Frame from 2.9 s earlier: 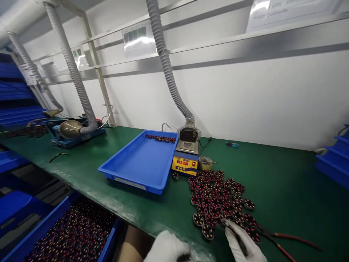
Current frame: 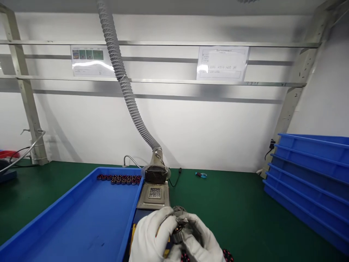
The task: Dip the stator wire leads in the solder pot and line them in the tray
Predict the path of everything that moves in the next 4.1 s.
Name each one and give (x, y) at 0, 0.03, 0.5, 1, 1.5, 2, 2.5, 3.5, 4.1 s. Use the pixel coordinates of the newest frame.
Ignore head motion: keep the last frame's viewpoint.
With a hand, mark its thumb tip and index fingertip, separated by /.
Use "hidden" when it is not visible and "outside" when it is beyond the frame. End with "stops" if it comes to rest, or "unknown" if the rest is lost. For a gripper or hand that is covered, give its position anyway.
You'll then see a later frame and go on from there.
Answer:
round stator with copper windings: (178, 232) (178, 233) (157, 248) (135, 242) (135, 234) (132, 234) (132, 235) (134, 234) (131, 238)
left hand: (171, 237)/(175, 217) (173, 239)/(175, 219) outside/(157, 241) (142, 251)/(142, 230) (135, 245)/(138, 224) (124, 233)/(130, 234) (124, 228)/(129, 234) (120, 241)/(126, 235) (110, 242)/(119, 233)

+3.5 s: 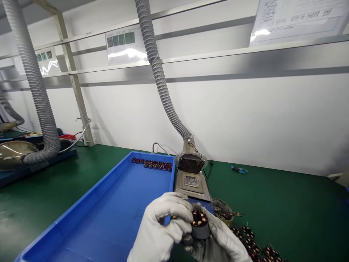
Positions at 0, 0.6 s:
left hand: (182, 226)/(193, 223) (171, 224)/(183, 218)

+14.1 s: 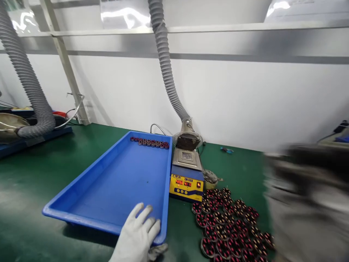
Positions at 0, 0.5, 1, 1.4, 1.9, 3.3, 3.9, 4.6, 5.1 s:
round stator with red windings: hidden hidden (210, 174) (210, 167) (211, 169) (209, 175) (206, 172) (201, 171) (202, 172)
left hand: (166, 240)/(159, 222) (204, 261)/(207, 247) (206, 182)/(212, 174) (203, 172)/(208, 161) (202, 177)/(206, 162) (207, 179)/(209, 166) (214, 178)/(218, 162) (197, 169)/(200, 171) (189, 166)/(196, 168)

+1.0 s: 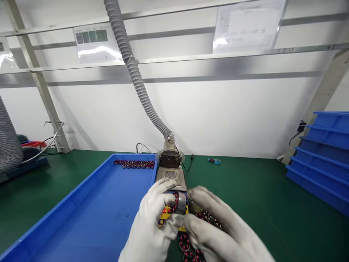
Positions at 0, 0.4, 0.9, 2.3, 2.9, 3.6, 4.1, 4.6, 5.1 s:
round stator with red windings: (178, 203) (175, 195) (176, 197) (169, 207) (167, 203) (164, 203) (163, 205) (162, 208) (165, 211)
left hand: (174, 213)/(180, 202) (171, 201)/(175, 187) (168, 209)/(169, 190) (169, 212)/(168, 196) (169, 214)/(172, 193) (159, 201)/(160, 204) (150, 199)/(155, 201) (154, 204)/(155, 205) (150, 213)/(158, 211)
right hand: (198, 237)/(180, 223) (170, 203)/(173, 185) (179, 190)/(170, 186) (197, 192)/(196, 186) (177, 193)/(169, 192) (166, 203)/(162, 193) (171, 205)/(162, 192) (171, 204)/(159, 195) (169, 207)/(163, 194)

